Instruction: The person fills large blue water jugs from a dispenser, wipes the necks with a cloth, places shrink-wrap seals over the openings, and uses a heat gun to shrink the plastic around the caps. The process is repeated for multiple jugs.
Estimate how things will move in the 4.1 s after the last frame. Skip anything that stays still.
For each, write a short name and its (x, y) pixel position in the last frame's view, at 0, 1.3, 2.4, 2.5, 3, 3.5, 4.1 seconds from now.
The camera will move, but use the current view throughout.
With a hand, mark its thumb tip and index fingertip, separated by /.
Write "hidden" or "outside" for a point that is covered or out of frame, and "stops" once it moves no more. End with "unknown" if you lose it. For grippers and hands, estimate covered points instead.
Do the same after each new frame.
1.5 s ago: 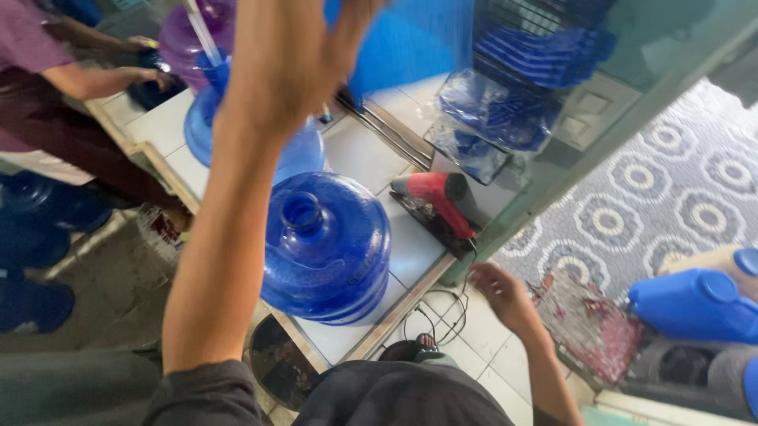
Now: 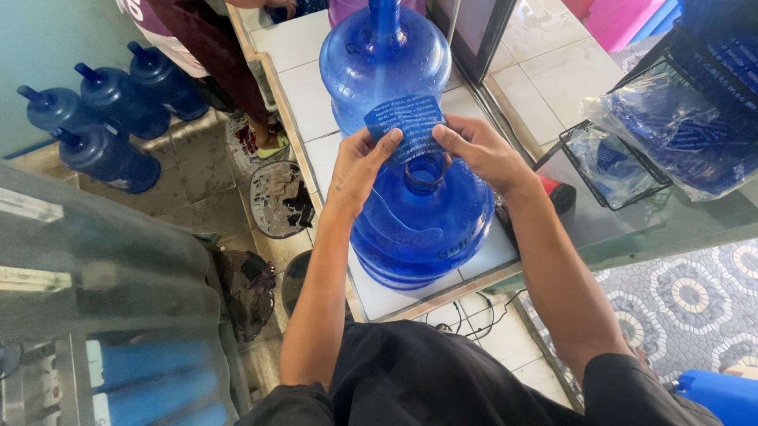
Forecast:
red and grey heat gun: (554, 195) (554, 195) (552, 212) (574, 236) (595, 279) (568, 280) (567, 280)
blue printed shrink-wrap seal: (405, 127) (426, 172) (432, 165) stops
left hand: (397, 133)/(404, 130) (415, 199)/(412, 156) (397, 135)/(429, 143) (397, 135)/(428, 142) (396, 138)/(419, 132) (398, 126)/(430, 133) (383, 140)/(419, 136)
right hand: (433, 132)/(417, 130) (433, 200)/(440, 163) (527, 229)/(531, 228) (539, 249)/(539, 250) (602, 288)/(576, 266) (535, 304)/(536, 292) (531, 293)/(533, 278)

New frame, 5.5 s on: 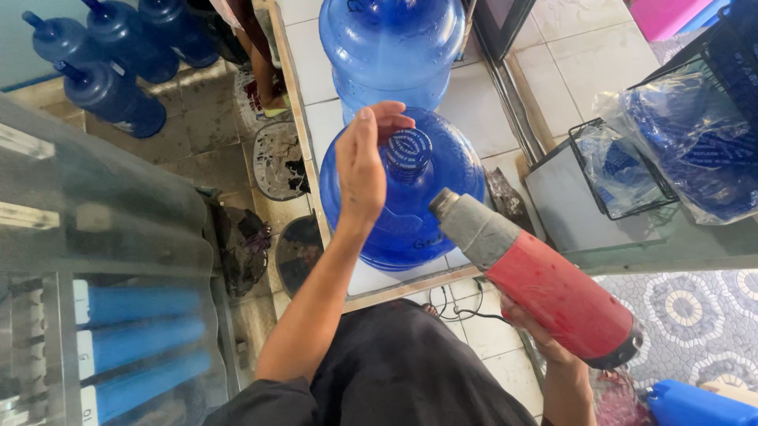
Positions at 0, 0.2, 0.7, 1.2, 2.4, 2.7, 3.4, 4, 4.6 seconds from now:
red and grey heat gun: (542, 284) (561, 269) (568, 272) (550, 277) (576, 274) (541, 286) (557, 293) (542, 287) (580, 282)
left hand: (361, 109)/(401, 109) (376, 110)/(407, 113) (391, 95)/(419, 116) (365, 103)/(397, 93) (421, 190)/(459, 120) (383, 141)/(414, 94) (407, 110)/(433, 139) (358, 97)/(401, 105) (412, 106)/(437, 135)
right hand: (512, 302)/(519, 284) (514, 286)/(517, 276) (527, 288)/(528, 277) (520, 297)/(519, 287) (536, 289)/(538, 279) (515, 300)/(515, 291) (519, 302)/(521, 294) (516, 303)/(516, 296) (536, 296)/(537, 288)

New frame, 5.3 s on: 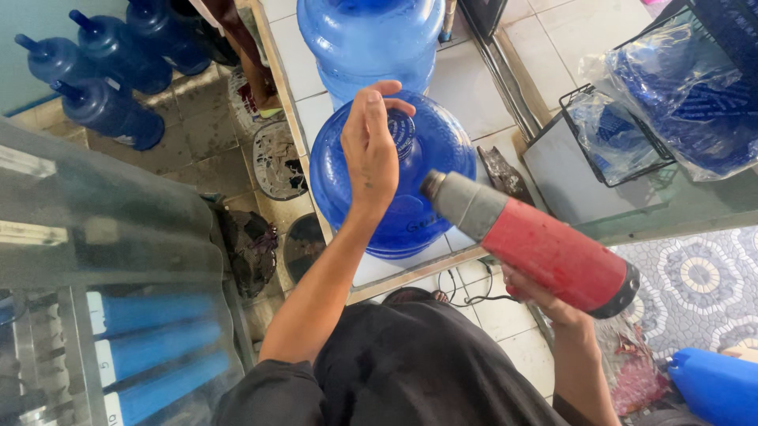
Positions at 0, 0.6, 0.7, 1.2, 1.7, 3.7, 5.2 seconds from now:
red and grey heat gun: (533, 246) (573, 248) (554, 252) (556, 240) (574, 244) (531, 169) (531, 169)
blue printed shrink-wrap seal: (402, 134) (402, 134) (402, 134) (402, 134) (396, 131) (387, 138) (387, 138)
left hand: (371, 93)/(399, 90) (398, 80)/(425, 93) (385, 77)/(411, 73) (377, 110)/(385, 90) (400, 86)/(427, 121) (383, 113)/(410, 122) (379, 103)/(401, 97)
right hand: (512, 270)/(514, 257) (540, 271)/(536, 265) (530, 273)/(529, 262) (523, 266)/(518, 255) (537, 266)/(534, 254) unknown

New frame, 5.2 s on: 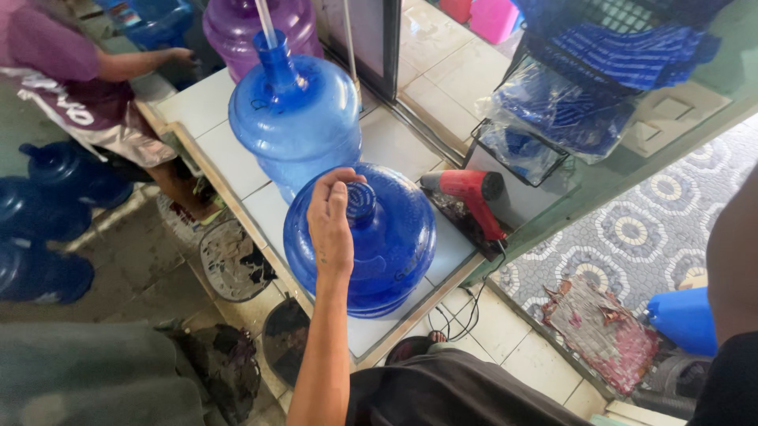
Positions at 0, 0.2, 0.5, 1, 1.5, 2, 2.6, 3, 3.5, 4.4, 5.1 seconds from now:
red and grey heat gun: (468, 193) (468, 193) (468, 193) (468, 193) (468, 193) (468, 193) (468, 193) (468, 193) (468, 193) (468, 193) (489, 211)
blue printed shrink-wrap seal: hidden (485, 97) (356, 163) (335, 159) (350, 164) (351, 173) (362, 205) (360, 210) (364, 222) (361, 205) (363, 203)
left hand: (339, 180)/(354, 170) (347, 199)/(324, 146) (353, 177)/(349, 160) (334, 165)/(341, 168) (347, 185)/(348, 171) (352, 183)/(351, 174) (352, 227)/(353, 194) (340, 236)/(357, 186) (306, 210)/(360, 203) (321, 175)/(364, 183) (319, 173)/(369, 187)

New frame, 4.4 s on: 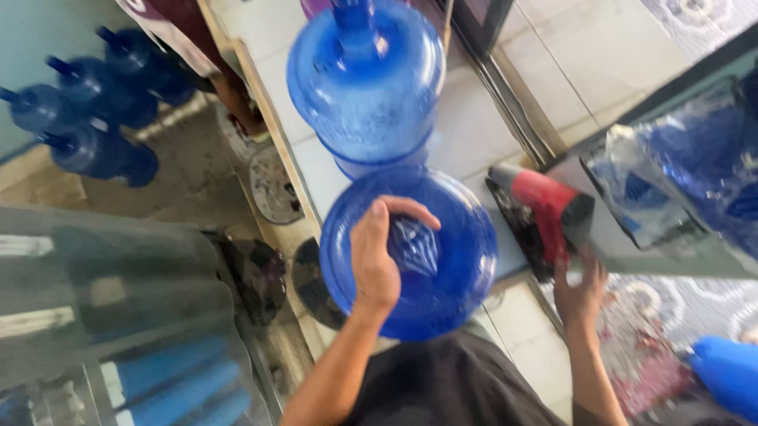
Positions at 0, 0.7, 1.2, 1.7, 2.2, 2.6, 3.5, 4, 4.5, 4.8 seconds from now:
red and grey heat gun: (545, 204) (564, 244) (568, 406) (564, 394) (605, 352) (605, 335) (604, 330) (582, 354) (634, 357) (613, 325)
left hand: (373, 200)/(424, 212) (371, 194)/(429, 217) (375, 192)/(429, 217) (368, 194)/(422, 206) (378, 207)/(418, 198) (391, 189)/(426, 189) (344, 199)/(396, 165) (394, 266)/(368, 179) (432, 261)/(439, 179) (431, 272)/(414, 180)
right hand: (558, 259)/(581, 246) (540, 259)/(544, 251) (523, 402)/(557, 369) (523, 383)/(533, 368) (547, 352)/(549, 339) (569, 326)/(566, 311) (573, 321)/(572, 306) (576, 340)/(557, 332) (579, 351)/(573, 342) (574, 327)/(567, 318)

